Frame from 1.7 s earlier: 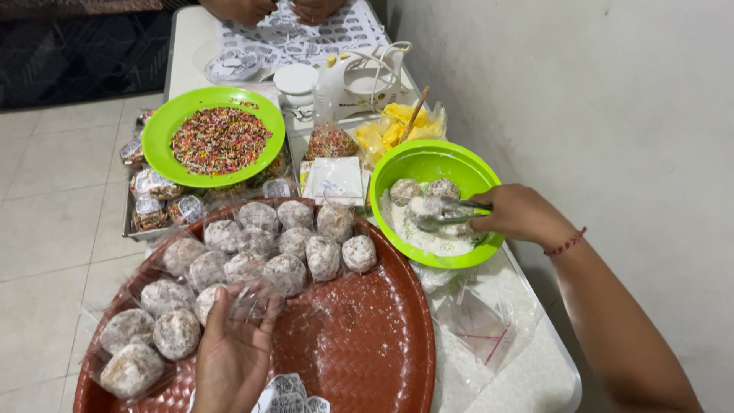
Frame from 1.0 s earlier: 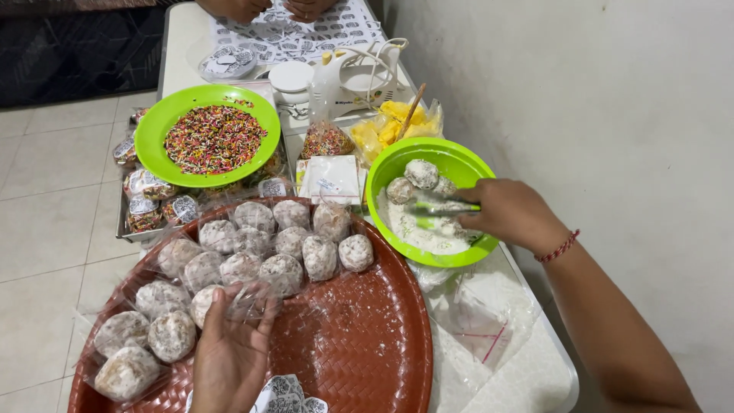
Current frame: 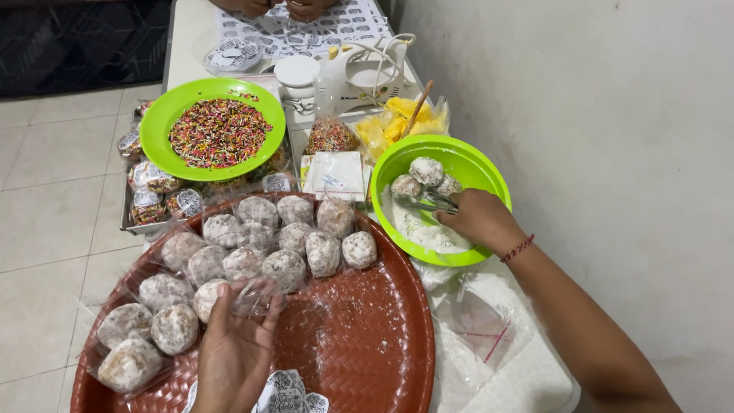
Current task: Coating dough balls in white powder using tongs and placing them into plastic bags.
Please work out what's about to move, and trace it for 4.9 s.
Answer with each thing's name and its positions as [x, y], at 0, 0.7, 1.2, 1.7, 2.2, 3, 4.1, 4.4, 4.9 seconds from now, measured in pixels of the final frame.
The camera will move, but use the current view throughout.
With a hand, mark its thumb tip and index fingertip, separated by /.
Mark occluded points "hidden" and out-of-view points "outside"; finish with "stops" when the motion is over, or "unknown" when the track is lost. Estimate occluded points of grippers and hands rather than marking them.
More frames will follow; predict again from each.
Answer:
metal tongs: [434, 203] [464, 227] [464, 233] [440, 224] [443, 209] [459, 206] [449, 213] [446, 215] [460, 200]
powdered dough ball: [406, 188] [406, 188] [406, 188] [406, 188] [406, 188] [406, 188] [406, 188] [412, 207] [420, 186]
right hand: [436, 215]/[455, 220] [480, 243]/[499, 234] [481, 240]/[484, 239] [461, 228]/[455, 224] [464, 222]/[448, 199] [481, 221]/[460, 187] [467, 237]/[460, 196] [457, 237]/[458, 204] [467, 226]/[478, 190]

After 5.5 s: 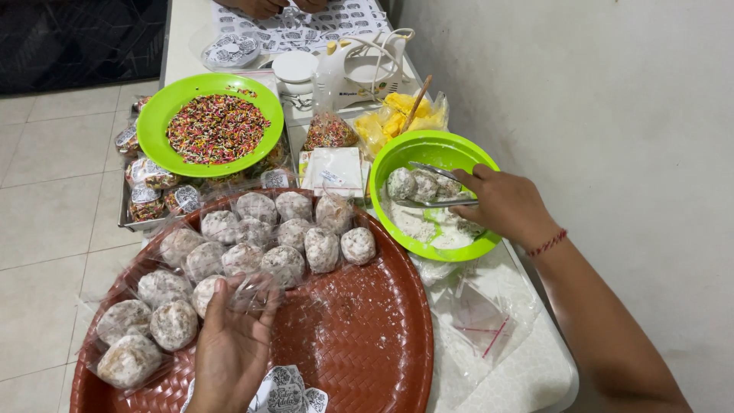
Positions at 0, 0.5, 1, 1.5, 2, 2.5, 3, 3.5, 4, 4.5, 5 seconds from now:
metal tongs: [444, 189] [445, 184] [468, 184] [466, 170] [471, 173] [462, 197] [458, 211] [458, 184] [454, 185] [436, 182] [461, 180]
powdered dough ball: [423, 187] [423, 187] [423, 187] [423, 187] [431, 151] [435, 186] [433, 199] [429, 169] [404, 171] [405, 173] [422, 170]
right hand: [455, 212]/[456, 173] [451, 203]/[455, 171] [476, 203]/[486, 178] [468, 186]/[479, 170] [480, 192]/[487, 168] [469, 213]/[478, 187] [474, 235]/[475, 200] [468, 207]/[474, 174] [457, 204]/[469, 179] [439, 199]/[448, 173] [469, 195]/[477, 174]

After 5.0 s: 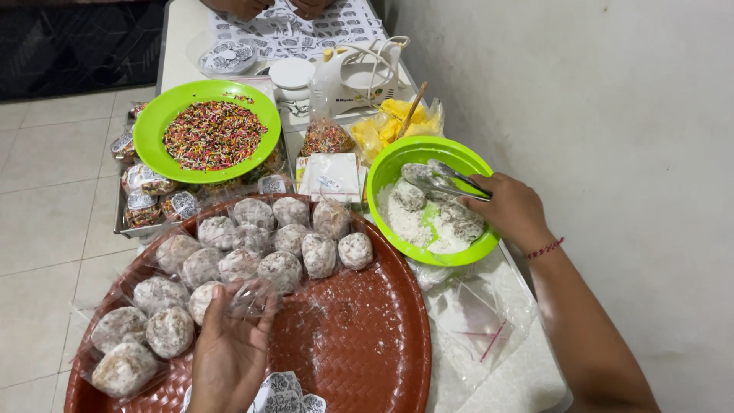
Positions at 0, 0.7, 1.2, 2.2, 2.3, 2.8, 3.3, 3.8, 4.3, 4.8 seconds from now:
metal tongs: [454, 185] [467, 181] [444, 181] [451, 203] [449, 203] [457, 200] [462, 201] [467, 193] [467, 208] [465, 214]
clear plastic bag: [249, 299] [249, 298] [251, 298] [255, 296] [255, 296] [254, 297] [255, 296] [303, 276] [348, 176] [395, 186]
left hand: [216, 287]/[240, 285] [217, 286]/[240, 286] [215, 285]/[239, 284] [220, 284]/[244, 284] [220, 284]/[242, 285] [220, 285]/[242, 284] [219, 285]/[243, 283] [274, 256]/[299, 262] [326, 141]/[331, 152] [381, 151]/[374, 152]
right hand: [462, 199]/[471, 178] [472, 194]/[484, 180] [451, 196]/[460, 179] [454, 218]/[463, 203] [453, 219]/[465, 199] [458, 219]/[470, 199] [462, 221]/[476, 199] [467, 212]/[479, 193] [474, 230]/[482, 201] [473, 239]/[477, 207]

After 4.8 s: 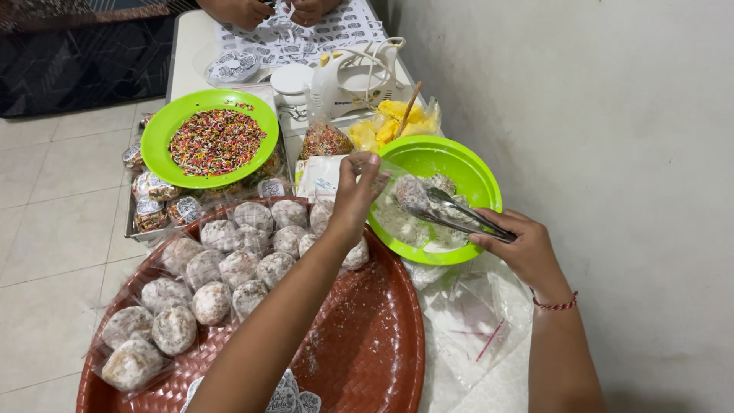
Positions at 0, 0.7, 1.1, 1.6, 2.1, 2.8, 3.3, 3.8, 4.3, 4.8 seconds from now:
clear plastic bag: [390, 189] [403, 190] [402, 182] [414, 180] [415, 175] [418, 175] [421, 177] [427, 176] [420, 179] [411, 174]
powdered dough ball: [411, 190] [419, 188] [423, 184] [420, 180] [425, 178] [426, 181] [416, 174] [423, 172] [416, 178] [406, 170]
left hand: [374, 154]/[369, 156] [399, 182]/[366, 149] [401, 172]/[387, 156] [388, 156]/[399, 156] [411, 163]/[391, 158] [421, 163]/[399, 165] [434, 169]/[414, 169] [414, 150]/[401, 166] [417, 164]/[394, 167] [409, 158]/[388, 163]
right hand: [469, 240]/[473, 208] [479, 236]/[488, 203] [479, 236]/[488, 201] [472, 235]/[483, 202] [468, 233]/[481, 203] [464, 232]/[482, 201] [460, 231]/[476, 200] [462, 229]/[479, 199] [459, 232]/[475, 200] [467, 234]/[480, 205]

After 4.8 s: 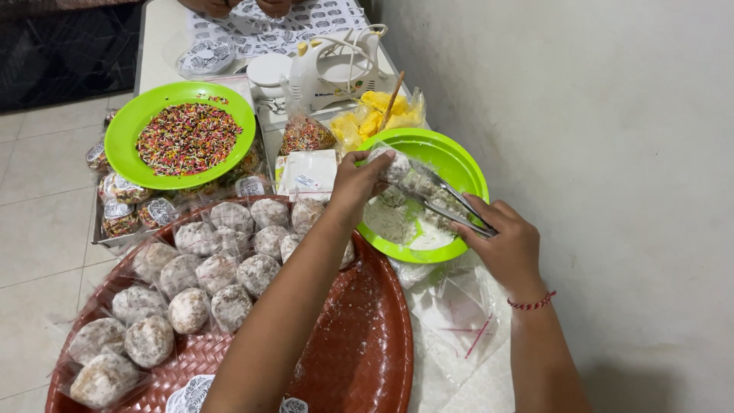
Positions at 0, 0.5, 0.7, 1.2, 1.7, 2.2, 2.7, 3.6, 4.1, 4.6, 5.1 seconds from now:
metal tongs: [454, 203] [466, 194] [458, 198] [457, 199] [456, 198] [455, 203] [437, 214] [431, 213] stops
clear plastic bag: [396, 166] [322, 128] [272, 150] [54, 316] [133, 351] [185, 346] [167, 352] stops
powdered dough ball: [390, 163] [320, 133] [270, 157] [61, 318] [133, 351] [185, 346] [167, 352] stops
left hand: [392, 150]/[372, 156] [318, 123]/[311, 132] [263, 146]/[265, 153] [60, 319]/[80, 288] [142, 366]/[142, 352] [192, 352]/[177, 350] [176, 347]/[145, 317] [245, 339]/[233, 322] [222, 340]/[227, 343] [270, 351]/[182, 287] outside/[397, 359]
right hand: [453, 227]/[466, 197] [469, 221]/[486, 192] [463, 222]/[476, 195] [461, 221]/[476, 194] [459, 221]/[476, 196] [460, 225]/[477, 199] [449, 233]/[456, 207] [440, 231]/[454, 203] [475, 210]/[488, 242] [429, 230]/[394, 205] [372, 314]/[317, 318]

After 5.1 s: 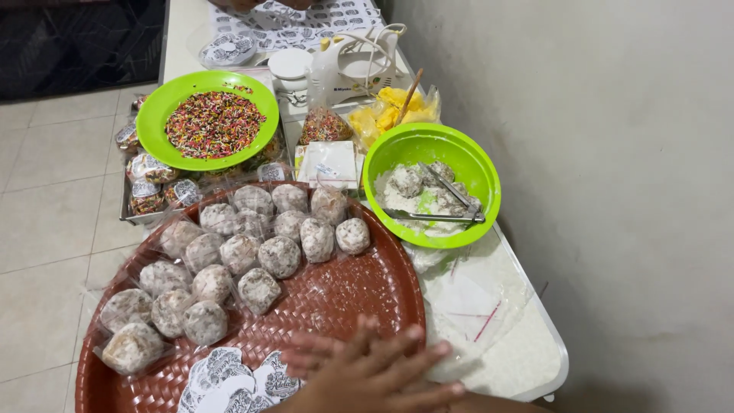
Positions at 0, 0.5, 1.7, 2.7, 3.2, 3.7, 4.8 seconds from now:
clear plastic bag: hidden [467, 326] [476, 302] [336, 300] [329, 300] [325, 311] [335, 307]
left hand: [393, 405]/[414, 339] [296, 333]/[273, 272] [330, 353]/[297, 287] [332, 313]/[320, 288] [324, 307]/[315, 286] [322, 300]/[327, 295] [303, 289]/[327, 290]
right hand: [387, 299]/[332, 302] [458, 304]/[452, 306] [500, 292]/[494, 291] [355, 300]/[353, 298] [376, 285]/[348, 291] [374, 323]/[336, 305] [340, 338]/[322, 312]

